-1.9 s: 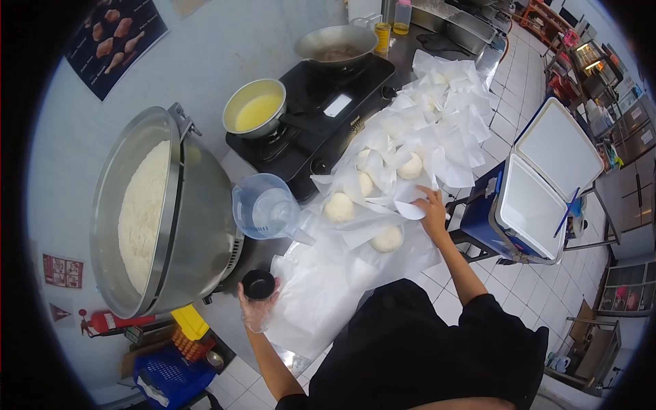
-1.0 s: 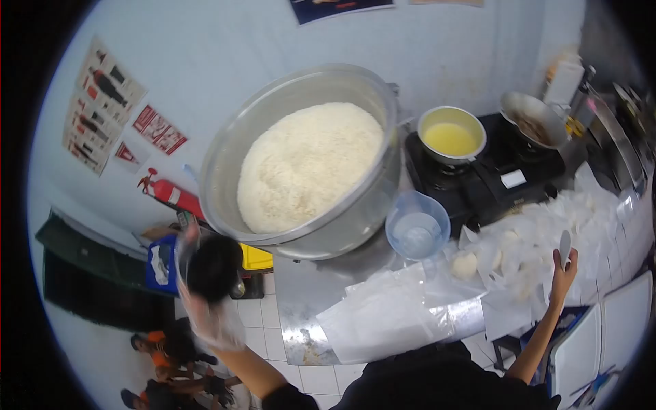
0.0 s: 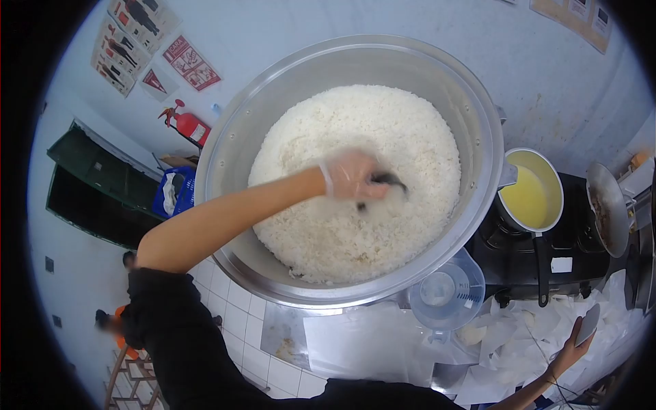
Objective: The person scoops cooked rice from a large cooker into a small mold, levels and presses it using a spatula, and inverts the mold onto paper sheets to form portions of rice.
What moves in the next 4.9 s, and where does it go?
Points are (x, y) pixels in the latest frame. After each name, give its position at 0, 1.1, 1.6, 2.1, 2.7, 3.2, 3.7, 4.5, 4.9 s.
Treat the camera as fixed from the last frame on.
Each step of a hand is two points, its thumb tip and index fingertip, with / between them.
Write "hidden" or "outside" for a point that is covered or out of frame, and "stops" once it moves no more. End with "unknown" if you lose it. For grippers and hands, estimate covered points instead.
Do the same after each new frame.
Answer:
small black rice mold: (383, 188) (367, 236) (282, 179) (296, 204) (280, 165) (272, 162) (209, 206) (324, 353) (353, 358)
white plastic rice spatula: (588, 324) (609, 288) (351, 207) (296, 204) (290, 173) (261, 171) (277, 215) (491, 362) (413, 348)
molded rice portion: hidden hidden (288, 179) (292, 215) (273, 121) (263, 112) (217, 193) (324, 352) hidden
left hand: (382, 199)/(367, 183) (367, 242)/(349, 219) (245, 143)/(278, 157) (271, 154)/(279, 161) (225, 129)/(270, 140) (206, 139)/(258, 132) (141, 208)/(196, 172) (307, 349)/(313, 341) (356, 373)/(353, 365)
right hand: (581, 320)/(590, 317) (596, 294)/(610, 277) (393, 213)/(391, 101) (316, 182)/(289, 106) (305, 168)/(308, 88) (263, 138)/(238, 60) (285, 229)/(273, 94) (448, 390)/(480, 346) (398, 361)/(408, 348)

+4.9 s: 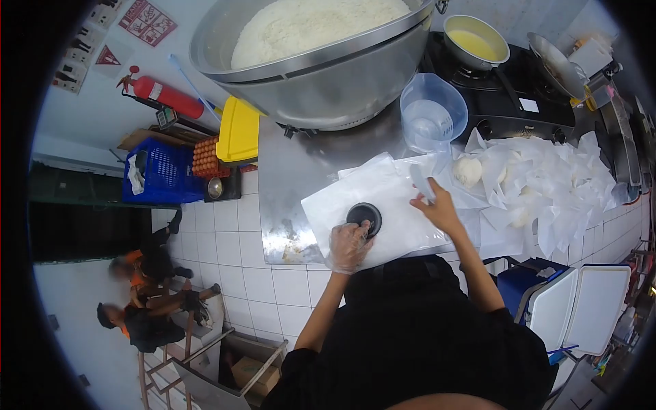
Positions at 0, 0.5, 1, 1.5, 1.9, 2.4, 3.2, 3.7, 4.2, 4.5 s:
small black rice mold: (365, 218) (359, 220) (356, 222) (354, 162) (362, 163) (355, 160) (336, 162) outside (307, 32) (314, 42)
white plastic rice spatula: (421, 182) (380, 197) (383, 177) (397, 179) (466, 219) (483, 229) (541, 225) (575, 163) (576, 147) (578, 144)
molded rice portion: hidden hidden hidden (360, 226) (399, 222) (434, 218) (493, 223) stops
white paper sheet: (369, 215) (356, 216) (358, 217) (366, 225) (401, 217) (436, 217) (487, 225) stops
left hand: (373, 240)/(368, 224) (364, 242)/(361, 229) (358, 241)/(350, 230) (334, 155)/(350, 156) (345, 155)/(358, 161) (335, 158)/(344, 159) (315, 173)/(327, 164) outside (293, 43)/(284, 32) (302, 49)/(297, 40)
right hand: (411, 202)/(417, 184) (391, 199)/(387, 187) (381, 199)/(383, 184) (380, 202)/(389, 193) (444, 224)/(451, 219) (480, 241)/(485, 231) (525, 229)/(540, 225) (561, 159)/(568, 155) (566, 139)/(573, 136) (567, 136)/(571, 134)

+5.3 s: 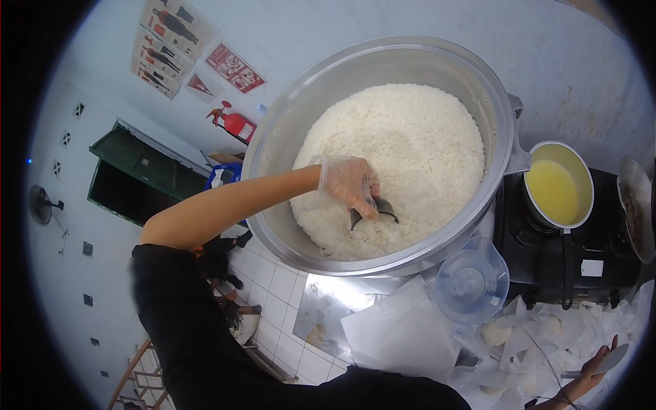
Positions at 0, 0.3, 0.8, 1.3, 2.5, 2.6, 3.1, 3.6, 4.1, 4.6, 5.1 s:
small black rice mold: (375, 211) (378, 217) (365, 207) (319, 157) (308, 124) (314, 124) (333, 134) (326, 129) (299, 123) (320, 153) (320, 149)
white plastic rice spatula: (610, 360) (614, 351) (619, 305) (335, 171) (313, 117) (317, 127) (309, 195) (338, 157) (387, 64) (312, 163) (289, 167)
molded rice portion: hidden hidden (361, 214) (296, 170) (293, 134) (299, 134) (325, 144) (313, 135) (283, 131) (291, 174) (294, 178)
left hand: (371, 219)/(365, 202) (366, 228)/(367, 207) (346, 193)/(350, 186) (273, 145)/(283, 144) (262, 126)/(274, 124) (270, 122)/(282, 122) (309, 115)/(314, 124) (278, 109)/(309, 120) (239, 110)/(281, 102) (285, 137)/(290, 141) (274, 136)/(286, 140)
right hand: (601, 347)/(613, 339) (602, 341)/(616, 333) (609, 328)/(631, 302) (356, 169)/(339, 93) (341, 98)/(292, 52) (341, 110)/(296, 62) (327, 158)/(278, 146) (355, 154)/(335, 77) (393, 75)/(427, 8) (326, 158)/(321, 88) (303, 150)/(272, 87)

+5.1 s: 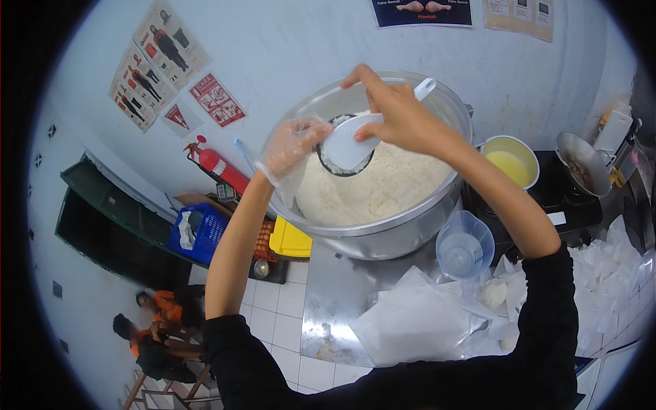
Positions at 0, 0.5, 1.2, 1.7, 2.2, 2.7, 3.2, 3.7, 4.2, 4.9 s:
small black rice mold: (344, 147) (273, 185) (405, 326) (413, 329) (392, 327) (332, 321) (334, 320) (329, 326) (339, 275) (342, 285)
white plastic rice spatula: (351, 141) (455, 220) (527, 287) (462, 321) (447, 321) (389, 315) (357, 292) (364, 289) (377, 301) (456, 309)
stack of white paper sheets: (412, 323) (412, 323) (412, 323) (418, 323) (402, 320) (351, 323) stops
molded rice portion: (336, 161) (274, 191) hidden hidden hidden hidden hidden hidden (338, 323) (427, 315)
white paper sheet: hidden hidden (416, 330) (418, 329) (394, 326) (333, 324) (336, 318) (339, 319) (342, 319) (424, 321)
left hand: (327, 127)/(326, 135) (233, 199)/(261, 175) (410, 342)/(405, 332) (391, 308)/(375, 297) (373, 297)/(365, 292) (326, 293)/(311, 275) (340, 336)/(336, 309) (334, 340)/(330, 311) (334, 269)/(349, 271) (342, 289)/(340, 270)
right hand: (359, 131)/(348, 87) (477, 110)/(475, 71) (523, 297)/(530, 283) (464, 333)/(474, 317) (433, 335)/(450, 324) (385, 327)/(396, 319) (365, 297)/(363, 289) (353, 308)/(361, 292) (360, 317)/(369, 314) (471, 314)/(472, 304)

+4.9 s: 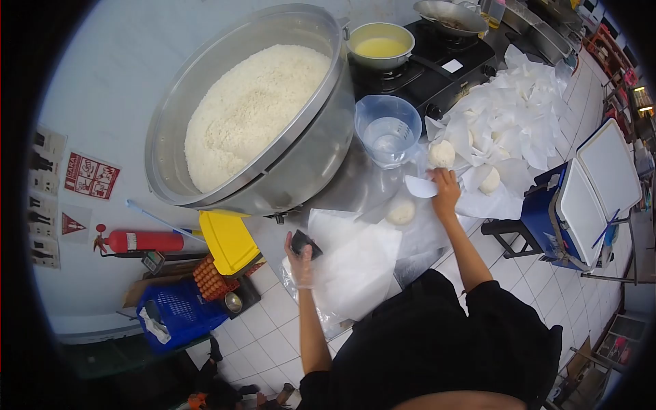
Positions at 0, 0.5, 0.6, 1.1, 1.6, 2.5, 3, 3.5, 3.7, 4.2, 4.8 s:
small black rice mold: (304, 246) (258, 282) (210, 292) (208, 134) (224, 145) (222, 88) (203, 86) (190, 89) (197, 84) (180, 82) (191, 81)
white plastic rice spatula: (420, 187) (467, 135) (485, 123) (474, 74) (495, 81) (359, 19) (228, 72) (206, 71) (204, 66) (196, 32) (189, 67)
molded rice portion: (400, 211) (431, 178) stops
white paper sheet: (402, 216) (423, 194) stops
molded rice portion: hidden hidden hidden hidden hidden (238, 85) (204, 93) (188, 98) (191, 94) (182, 81) (194, 91)
left hand: (307, 247)/(292, 235) (249, 302)/(247, 276) (198, 316)/(197, 288) (200, 137)/(197, 126) (231, 147)/(207, 155) (217, 60)/(225, 79) (191, 53)/(196, 76) (164, 46)/(196, 61) (159, 47)/(192, 60) (152, 69)/(190, 62) (158, 65)/(196, 59)
right hand: (436, 182)/(431, 172) (460, 152)/(469, 135) (470, 137)/(477, 136) (454, 81)/(462, 75) (475, 87)/(478, 80) (370, 16)/outside (242, 63)/(222, 30) (216, 64)/(196, 28) (212, 61)/(194, 25) (210, 20)/outside (200, 54)/(177, 19)

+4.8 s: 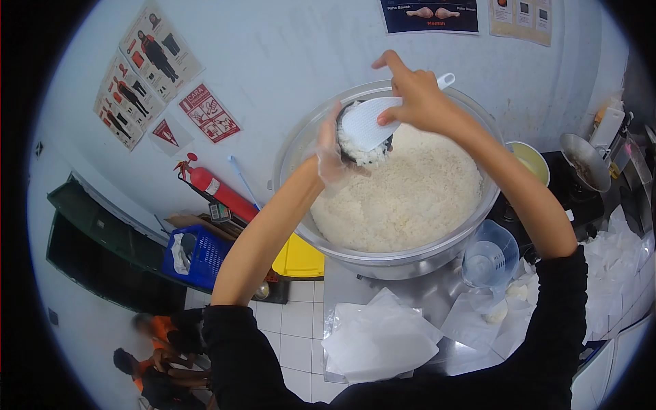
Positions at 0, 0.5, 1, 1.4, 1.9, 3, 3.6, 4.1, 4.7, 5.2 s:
small black rice mold: (364, 134) (353, 127) (358, 138) (353, 132) (355, 135) (377, 346) (383, 347) (345, 347) (327, 325) (327, 324)
white plastic rice spatula: (370, 123) (384, 102) (377, 130) (378, 106) (358, 131) (496, 319) (392, 320) (388, 322) (474, 312) (490, 244)
molded rice portion: (363, 147) (352, 127) (347, 143) (352, 134) (354, 154) hidden hidden (376, 356) stops
left hand: (341, 99)/(376, 112) (331, 101)/(357, 113) (364, 167)/(344, 104) (345, 114)/(358, 111) (331, 104)/(355, 112) (388, 359)/(370, 330) (392, 361)/(376, 333) (353, 358)/(340, 331) (316, 328)/(330, 317) (317, 329)/(332, 317)
right hand: (385, 116)/(377, 65) (397, 97)/(400, 49) (390, 135)/(389, 81) (388, 112)/(403, 72) (367, 137)/(380, 82) (479, 334)/(489, 321) (404, 323)/(402, 312) (400, 322)/(399, 312) (472, 302)/(477, 293) (494, 267)/(494, 246)

